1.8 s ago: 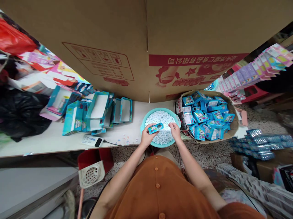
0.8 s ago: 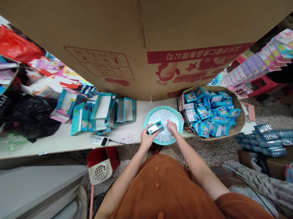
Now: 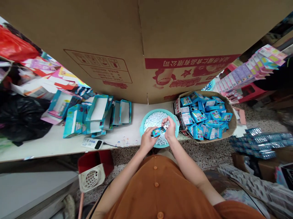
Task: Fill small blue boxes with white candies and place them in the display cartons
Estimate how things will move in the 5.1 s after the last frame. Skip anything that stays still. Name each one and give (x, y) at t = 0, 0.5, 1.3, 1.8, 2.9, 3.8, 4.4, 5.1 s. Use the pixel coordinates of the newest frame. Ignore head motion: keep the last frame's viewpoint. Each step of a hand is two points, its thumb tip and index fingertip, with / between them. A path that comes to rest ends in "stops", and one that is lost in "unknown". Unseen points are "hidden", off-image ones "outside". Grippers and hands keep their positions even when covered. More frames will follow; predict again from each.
small blue candy box: (158, 131) (157, 130) (159, 128) (158, 129) (163, 125) (138, 110) stops
small blue candy box: hidden hidden hidden hidden hidden hidden (203, 143) (175, 139)
left hand: (159, 135)/(159, 127) (160, 134)/(158, 126) (161, 133)/(158, 125) (160, 133)/(157, 127) (168, 129)/(163, 123) (141, 111)/(135, 109) (140, 111)/(134, 104) (152, 130)/(154, 123)
right hand: (170, 117)/(166, 122) (166, 116)/(164, 124) (169, 115)/(164, 123) (173, 117)/(169, 121) (185, 125)/(182, 125) (188, 132)/(186, 131) (198, 139)/(205, 139) (180, 143)/(173, 137)

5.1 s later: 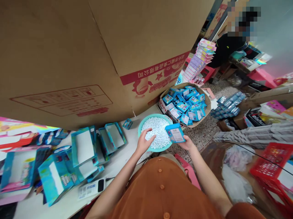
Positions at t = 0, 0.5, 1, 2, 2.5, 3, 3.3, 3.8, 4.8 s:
small blue candy box: (175, 133) (156, 141) (159, 142) (142, 135) (147, 136) (150, 135) (153, 135) stops
handful of white candies: hidden hidden hidden hidden (161, 131) (161, 129) (162, 125) (162, 126) (162, 127)
left hand: (154, 136)/(152, 129) (158, 149)/(151, 130) (160, 155)/(160, 136) (147, 139)/(141, 133) (150, 140)/(145, 134) (154, 138)/(149, 133) (155, 138)/(152, 133) (157, 138)/(154, 132) (159, 137)/(155, 131)
right hand: (181, 134)/(173, 133) (163, 137)/(155, 140) (163, 131)/(155, 142) (159, 141)/(165, 129) (159, 130)/(159, 129) (160, 123)/(160, 125) (162, 119)/(163, 121) (163, 120)/(161, 121) (164, 120)/(160, 123)

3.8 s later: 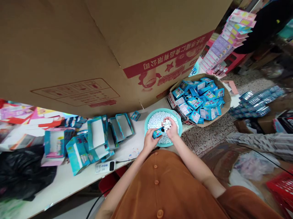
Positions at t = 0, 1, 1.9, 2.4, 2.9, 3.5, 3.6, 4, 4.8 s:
small blue candy box: (158, 133) (159, 131) (160, 129) (160, 128) (160, 127) (156, 132) (155, 131) (152, 133) (156, 132)
left hand: (161, 135)/(159, 129) (163, 135)/(160, 129) (163, 132)/(160, 126) (163, 131)/(160, 125) (163, 132)/(159, 125) (159, 135)/(157, 129) (157, 134)/(155, 128) (155, 135)/(153, 129) (157, 135)/(157, 129)
right hand: (169, 118)/(167, 120) (170, 119)/(166, 122) (170, 117)/(163, 121) (170, 118)/(163, 124) (174, 116)/(166, 123) (165, 118)/(164, 116) (161, 118)/(160, 115) (160, 123)/(160, 124) (168, 117)/(166, 119)

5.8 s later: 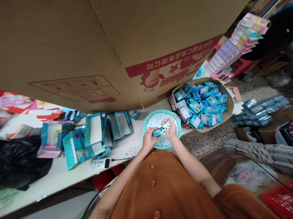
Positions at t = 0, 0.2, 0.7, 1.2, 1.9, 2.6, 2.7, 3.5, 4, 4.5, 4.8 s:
small blue candy box: (158, 132) (158, 133) (159, 131) (160, 130) (162, 131) (159, 132) (159, 132) (152, 134) (150, 134) (153, 133) (157, 133)
handful of white candies: hidden hidden hidden hidden hidden hidden hidden hidden hidden (166, 128) (172, 123)
left hand: (159, 135)/(159, 128) (159, 135)/(159, 128) (161, 135)/(160, 128) (162, 134)/(161, 127) (165, 135)/(163, 128) (163, 134)/(161, 127) (163, 134)/(161, 128) (156, 135)/(151, 129) (154, 136)/(151, 130) (156, 135)/(154, 129) (158, 136)/(157, 130)
right hand: (170, 118)/(167, 122) (167, 119)/(166, 124) (169, 118)/(165, 123) (171, 118)/(167, 124) (171, 120)/(167, 125) (168, 125)/(164, 128) (164, 127)/(163, 126) (170, 126)/(170, 123) (159, 132)/(161, 129) (164, 123)/(165, 127) (171, 118)/(171, 120)

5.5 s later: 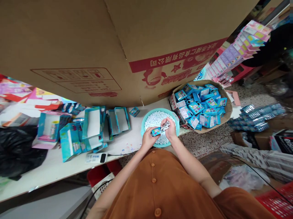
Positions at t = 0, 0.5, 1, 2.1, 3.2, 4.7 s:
small blue candy box: (157, 131) (158, 130) (158, 131) (160, 132) (137, 113) (138, 114)
small blue candy box: hidden hidden hidden hidden (190, 120) (165, 132)
left hand: (159, 135)/(159, 128) (160, 134)/(159, 127) (161, 134)/(160, 127) (162, 134)/(160, 126) (138, 115)/(134, 111) (156, 129)/(160, 121)
right hand: (169, 117)/(165, 123) (168, 118)/(164, 124) (171, 117)/(165, 124) (178, 116)/(171, 119) (187, 118)/(188, 116) (169, 129)/(160, 133)

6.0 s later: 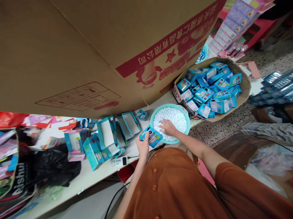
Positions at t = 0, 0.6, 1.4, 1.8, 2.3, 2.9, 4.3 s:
small blue candy box: (151, 136) (154, 134) (160, 131) (164, 129) (168, 129) (169, 128) (168, 126)
handful of white candies: hidden (169, 121) (173, 120) (175, 119) (178, 119) (177, 122) (175, 120)
left hand: (147, 132)/(145, 131) (152, 130)/(149, 130) (164, 132)/(159, 128) (168, 131)/(163, 126) (171, 132)/(168, 126) (172, 131)/(169, 125) (173, 129)/(169, 123)
right hand: (162, 131)/(159, 127) (168, 121)/(167, 120) unknown

